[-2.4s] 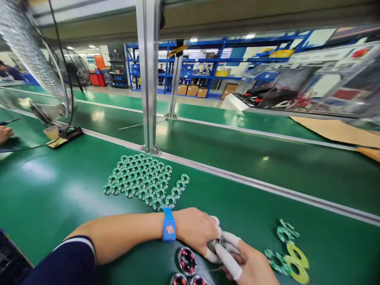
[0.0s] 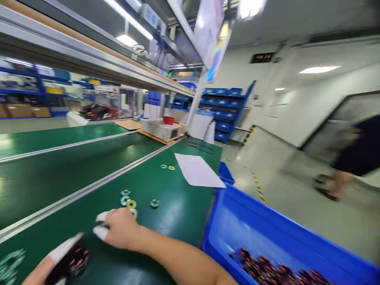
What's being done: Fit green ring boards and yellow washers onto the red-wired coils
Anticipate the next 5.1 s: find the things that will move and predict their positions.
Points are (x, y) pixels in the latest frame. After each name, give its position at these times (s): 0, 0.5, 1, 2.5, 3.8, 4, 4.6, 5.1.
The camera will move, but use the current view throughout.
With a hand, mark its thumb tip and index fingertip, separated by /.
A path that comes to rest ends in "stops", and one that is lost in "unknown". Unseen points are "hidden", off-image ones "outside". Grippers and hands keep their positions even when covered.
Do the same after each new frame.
black coil with red wire: hidden (82, 253) (80, 253) (80, 253) (86, 254) (84, 254) (76, 260) (86, 253)
green ring board: hidden hidden hidden hidden (104, 226) (104, 225) (81, 240) (97, 221)
right hand: (95, 231)/(97, 224) (95, 237)/(90, 243) (88, 241)/(89, 246) (82, 245)/(81, 256) (112, 212)/(109, 208) (112, 222)/(98, 217) (81, 244)/(79, 234) (94, 228)/(95, 226)

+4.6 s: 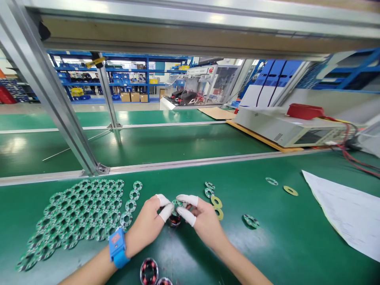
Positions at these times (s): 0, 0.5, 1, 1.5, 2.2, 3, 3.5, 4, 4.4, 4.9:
green ring board: (177, 207) (186, 199) (174, 215) (173, 214) (172, 214) (174, 217) (178, 216) (176, 215) (173, 213) (173, 213)
left hand: (173, 206)/(171, 219) (179, 232)/(173, 216) (181, 224)/(169, 218) (180, 225)/(169, 219) (181, 228)/(170, 220) (180, 229)/(171, 220) (175, 224)/(169, 221) (177, 233)/(170, 219) (179, 234)/(169, 219) (179, 227)/(171, 219)
right hand: (177, 210)/(174, 201) (185, 204)/(183, 202) (177, 224)/(172, 211) (176, 222)/(172, 211) (176, 222)/(171, 218) (179, 227)/(177, 225) (177, 228)/(175, 222) (183, 209)/(178, 209) (181, 211)/(181, 216) (178, 225)/(171, 214)

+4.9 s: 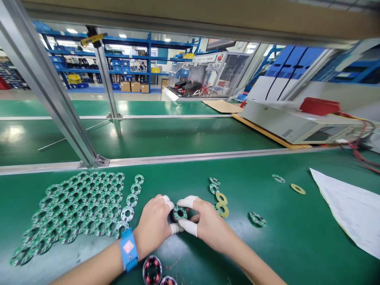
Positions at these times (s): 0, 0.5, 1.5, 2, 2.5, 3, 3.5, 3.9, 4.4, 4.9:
black coil with red wire: (178, 216) (182, 217) (179, 219) (127, 144) (47, 157) stops
green ring board: (180, 213) (184, 213) (180, 216) (127, 142) (46, 154) stops
green ring board: hidden hidden hidden (214, 212) (214, 212) (214, 212) (214, 212) (213, 211) (190, 211) (195, 197)
left hand: (181, 223)/(173, 214) (174, 224)/(178, 227) (180, 230)/(180, 201) (138, 142)/(134, 141) (166, 197)/(168, 183) (179, 232)/(180, 195) (179, 223)/(184, 211) (172, 220)/(182, 200) (186, 209)/(183, 219) (185, 225)/(172, 207)
right hand: (182, 221)/(174, 209) (186, 222)/(175, 207) (183, 212)/(187, 213) (200, 263)/(204, 262) unknown

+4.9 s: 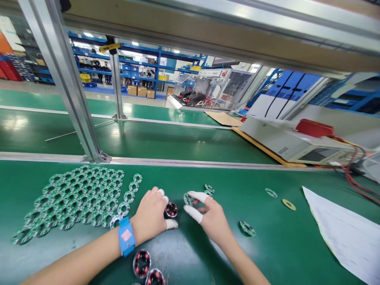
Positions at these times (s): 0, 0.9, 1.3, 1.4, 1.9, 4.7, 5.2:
black coil with red wire: (170, 210) (169, 211) (170, 211) (170, 212) (171, 211) (72, 147) (72, 147)
green ring board: (189, 199) (172, 208) (169, 208) (168, 208) (166, 208) (54, 141) (54, 141)
right hand: (186, 205)/(185, 195) (176, 213)/(172, 201) (175, 214)/(169, 207) (175, 214)/(170, 207) (177, 218)/(174, 197) (181, 231)/(171, 205) (180, 220)/(173, 199)

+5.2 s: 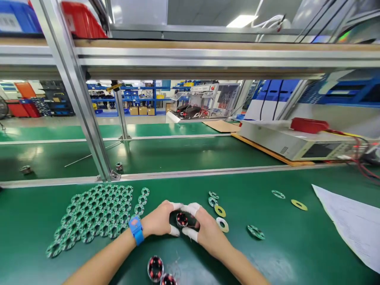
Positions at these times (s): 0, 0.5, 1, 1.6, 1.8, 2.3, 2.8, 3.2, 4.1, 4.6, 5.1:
black coil with red wire: (182, 219) (178, 217) (178, 217) (178, 211) (177, 210) (179, 218) (180, 218) (180, 218) (178, 219) (180, 218) (181, 220)
green ring board: (214, 195) (214, 195) (214, 195) (214, 195) (214, 195) (213, 196) (183, 203) (191, 200) (181, 216) (194, 210) hidden
left hand: (178, 236)/(186, 211) (180, 228)/(181, 220) (181, 227)/(181, 217) (179, 219)/(180, 205) (179, 220)/(179, 206) (171, 225)/(180, 205) (180, 204)/(179, 213) (188, 223)/(180, 211) (189, 228)/(176, 220) (178, 208)/(176, 211) (177, 212)/(178, 216)
right hand: (188, 228)/(179, 208) (183, 235)/(186, 247) (189, 213)/(189, 220) (185, 217)/(191, 228) (185, 220)/(192, 231) (209, 191)/(211, 192) (187, 212)/(181, 191) (190, 207)/(188, 195) (185, 223)/(177, 210) (194, 211)/(190, 201) (183, 211)/(183, 215)

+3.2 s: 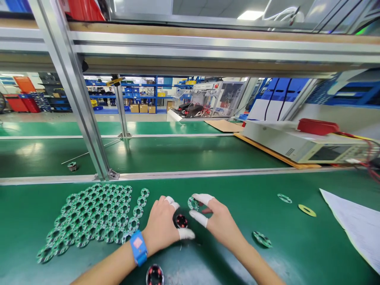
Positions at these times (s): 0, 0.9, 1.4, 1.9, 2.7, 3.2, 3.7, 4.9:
green ring board: (193, 203) (183, 220) (196, 214) hidden hidden (195, 215) (187, 216) (192, 217)
left hand: (190, 228)/(181, 214) (190, 233)/(177, 223) (179, 211)/(177, 215) (178, 216)/(180, 220) (179, 212)/(178, 218) (186, 230)/(181, 219) (189, 242)/(178, 224) (180, 222)/(175, 227)
right hand: (193, 211)/(190, 198) (186, 228)/(178, 214) (196, 215)/(192, 204) (184, 215)/(184, 219) (189, 212)/(189, 215) (198, 222)/(195, 209) (190, 220)/(185, 216) (191, 219)/(192, 220)

